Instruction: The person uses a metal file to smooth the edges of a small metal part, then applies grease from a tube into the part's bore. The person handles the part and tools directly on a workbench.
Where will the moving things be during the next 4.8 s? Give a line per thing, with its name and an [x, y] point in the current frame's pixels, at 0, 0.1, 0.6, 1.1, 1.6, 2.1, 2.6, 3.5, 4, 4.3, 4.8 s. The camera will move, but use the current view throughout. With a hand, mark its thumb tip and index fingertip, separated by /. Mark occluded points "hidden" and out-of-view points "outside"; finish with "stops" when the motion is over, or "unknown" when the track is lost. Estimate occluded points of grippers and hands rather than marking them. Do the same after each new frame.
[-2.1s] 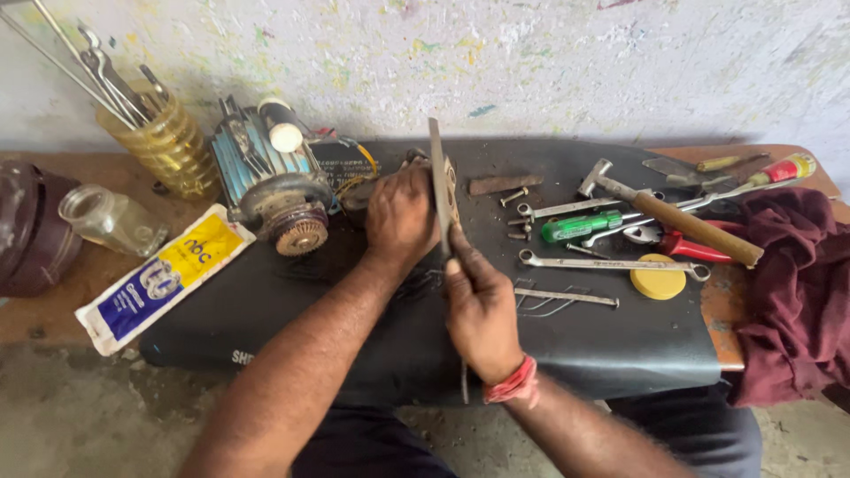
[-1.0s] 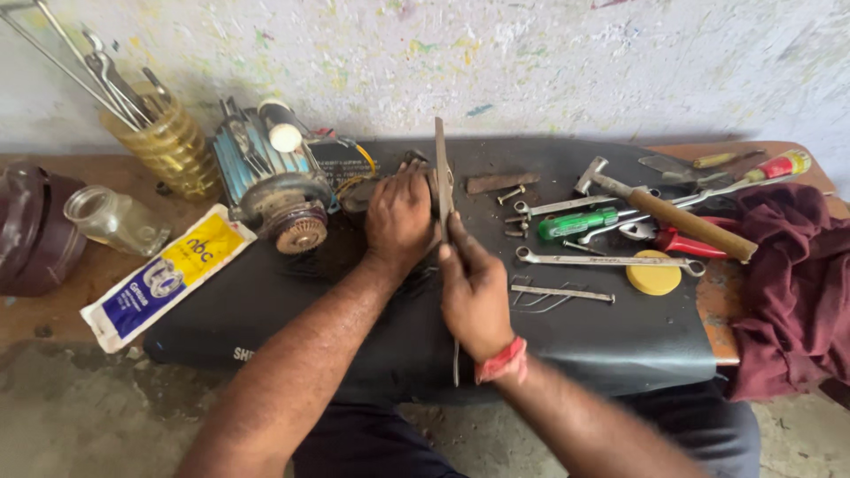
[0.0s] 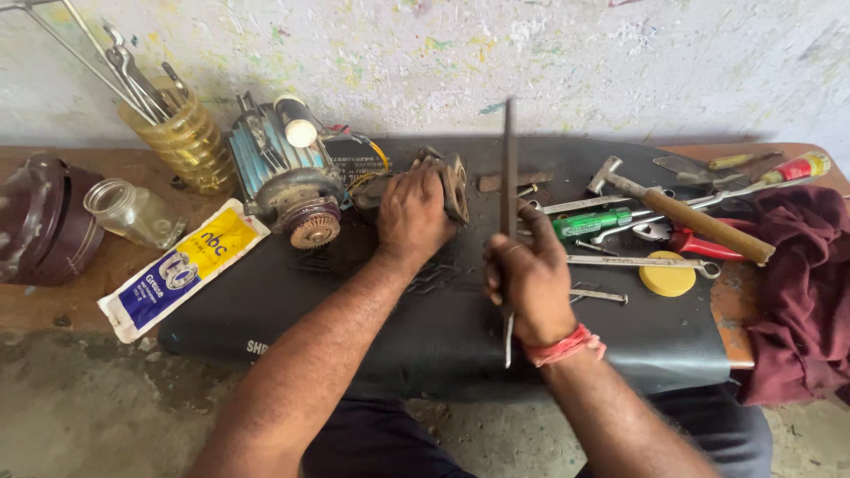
long metal file: [509, 228] [505, 246] [469, 258] [468, 251] [473, 235] [466, 258] [471, 250] [472, 245] [464, 266] [465, 261] [468, 258]
right hand: [499, 246]/[506, 210] [501, 244]/[498, 216] [465, 253]/[478, 213] [463, 238]/[477, 197] [466, 238]/[480, 202] [465, 243]/[482, 200] [466, 246]/[480, 207] [465, 240]/[479, 202] [461, 250]/[477, 205] [461, 249]/[475, 207] [461, 255]/[474, 215]

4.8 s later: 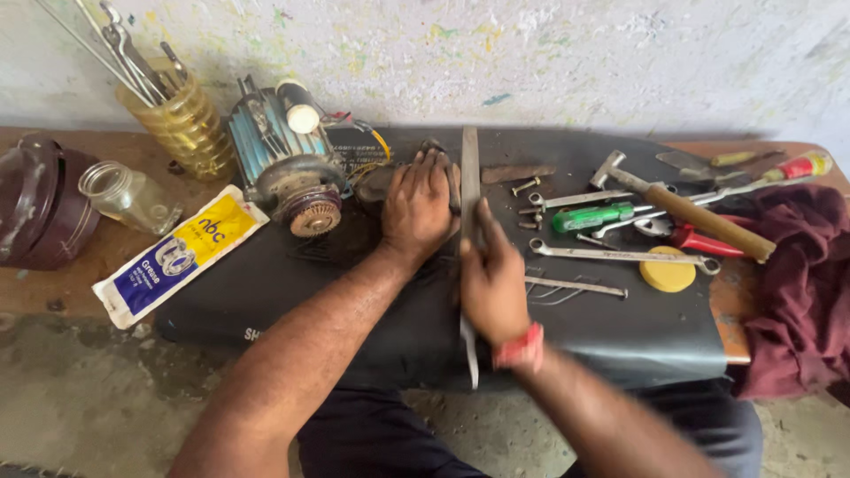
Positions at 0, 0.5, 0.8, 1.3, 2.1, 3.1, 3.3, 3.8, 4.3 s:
long metal file: [470, 248] [475, 233] [473, 234] [472, 236] [474, 255] [526, 169] [520, 173] [501, 178] [512, 171]
rusty flanged metal housing: [429, 174] [434, 176] [433, 176] [434, 177] [433, 177] [444, 167] [447, 170] [420, 144] [440, 129]
left hand: [452, 202]/[437, 163] [447, 181]/[441, 153] [449, 184]/[442, 152] [449, 175]/[443, 150] [445, 189]/[440, 159] [473, 190]/[439, 134] [474, 194]/[441, 137] [446, 166]/[410, 116] [431, 99]/[440, 84]
right hand: [463, 245]/[477, 205] [466, 233]/[481, 198] [467, 230]/[482, 193] [465, 221]/[479, 186] [467, 237]/[480, 200] [518, 174]/[523, 133] [510, 179]/[517, 135] [495, 197]/[503, 144] [509, 185]/[510, 136]

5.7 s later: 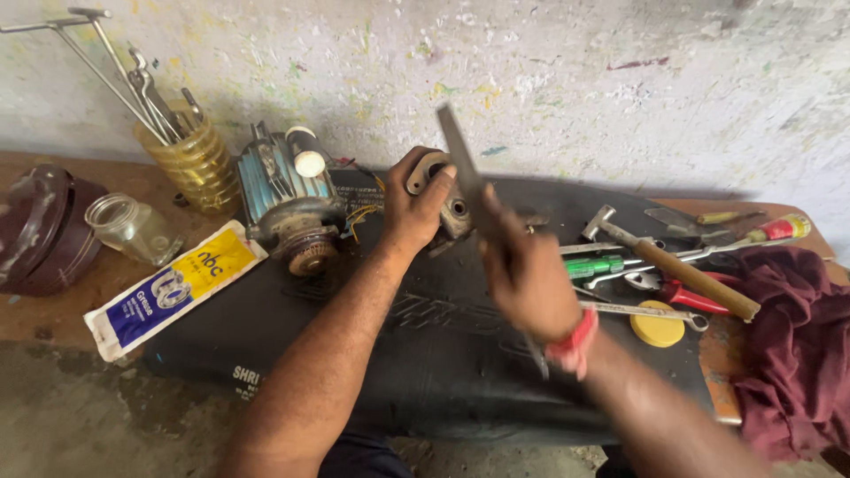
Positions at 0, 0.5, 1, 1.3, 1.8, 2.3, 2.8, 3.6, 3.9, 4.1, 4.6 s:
long metal file: [487, 232] [485, 251] [484, 244] [482, 250] [479, 243] [482, 214] [547, 264] [544, 214] [527, 192] [503, 219] [492, 239]
rusty flanged metal housing: [444, 198] [441, 206] [441, 208] [439, 210] [441, 209] [438, 211] [439, 210] [452, 224] [447, 226] [449, 221] [448, 218]
left hand: [450, 173]/[451, 168] [451, 181]/[452, 177] [451, 184]/[453, 181] [451, 186]/[457, 179] [451, 184]/[451, 180] [452, 190]/[455, 184] [424, 173]/[448, 184] [472, 215]/[465, 199] [467, 211]/[465, 197] [468, 209]/[464, 196] [466, 197]/[463, 193]
right hand: [488, 251]/[487, 191] [488, 261]/[487, 204] [490, 261]/[490, 203] [487, 260]/[485, 201] [480, 255]/[481, 197] [483, 239]/[487, 184] [572, 264]/[537, 218] [524, 192]/[524, 193] [511, 220]/[513, 175] [506, 252]/[507, 216] [501, 272]/[495, 230]

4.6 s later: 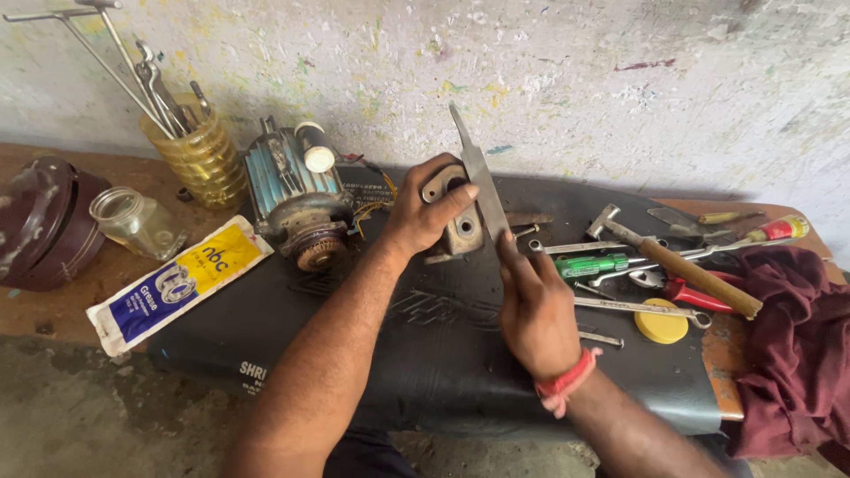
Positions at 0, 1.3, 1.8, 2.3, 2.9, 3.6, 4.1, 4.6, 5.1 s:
long metal file: [499, 234] [489, 200] [516, 216] [492, 237] [488, 202] [475, 239] [474, 216] [471, 198] [478, 180]
left hand: [474, 191]/[470, 188] [468, 180]/[464, 178] [448, 176]/[461, 178] [463, 184]/[465, 182] [462, 185]/[465, 180] [446, 181]/[456, 171] [442, 174]/[443, 155] [441, 172]/[439, 155] [456, 189]/[466, 185]
right hand: [508, 266]/[503, 225] [495, 235]/[488, 204] [512, 249]/[508, 222] [496, 275]/[507, 225] [491, 233]/[496, 184] [486, 257]/[480, 205] [491, 249]/[487, 196] [483, 232]/[478, 181] [494, 221]/[490, 167]

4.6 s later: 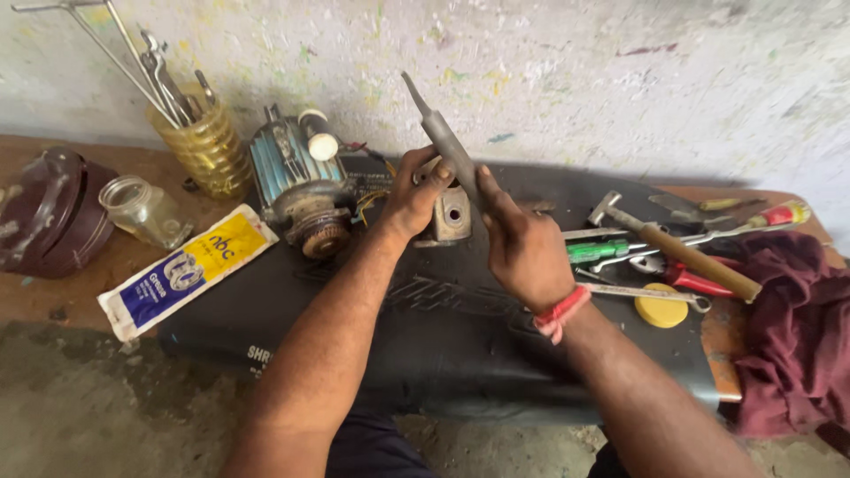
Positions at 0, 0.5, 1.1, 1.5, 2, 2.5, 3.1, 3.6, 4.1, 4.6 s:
long metal file: [474, 186] [480, 168] [487, 196] [495, 164] [586, 197] [590, 210] [583, 217] stops
rusty flanged metal housing: [448, 203] [455, 209] [436, 190] [460, 207] [459, 216] [447, 212] [440, 200] [439, 203] [435, 204] [443, 200]
short flat brown abrasive bar: [531, 207] [531, 207] [531, 207] [531, 207] [531, 207] [531, 207] [500, 196] [523, 145] [479, 178] [488, 180]
left hand: [445, 164]/[443, 148] [460, 181]/[470, 178] [432, 155]/[448, 156] [463, 174]/[467, 177] [478, 194]/[467, 190] [491, 226]/[470, 207] [452, 165]/[459, 173] [451, 168]/[457, 172] [460, 148]/[462, 167] [464, 143]/[462, 165]
right hand: [487, 224]/[482, 172] [498, 212]/[494, 158] [500, 235]/[496, 186] [503, 211]/[502, 160] [579, 211]/[595, 182] [583, 226]/[603, 220] [495, 212]/[491, 202] [519, 165]/[507, 164] [466, 181]/[471, 192] [475, 180]/[480, 194]

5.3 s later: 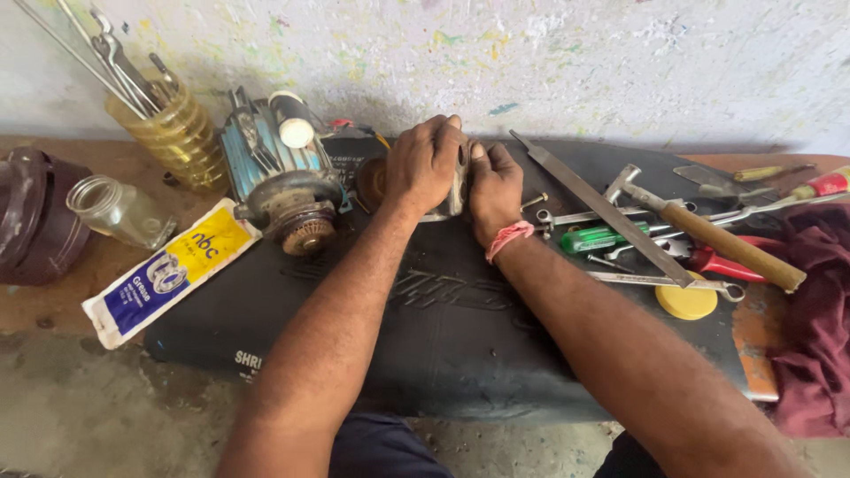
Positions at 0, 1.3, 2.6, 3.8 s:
right hand: [475, 139]/[464, 142] [470, 150]/[465, 147] [464, 164]/[466, 149] [465, 165]/[467, 150]

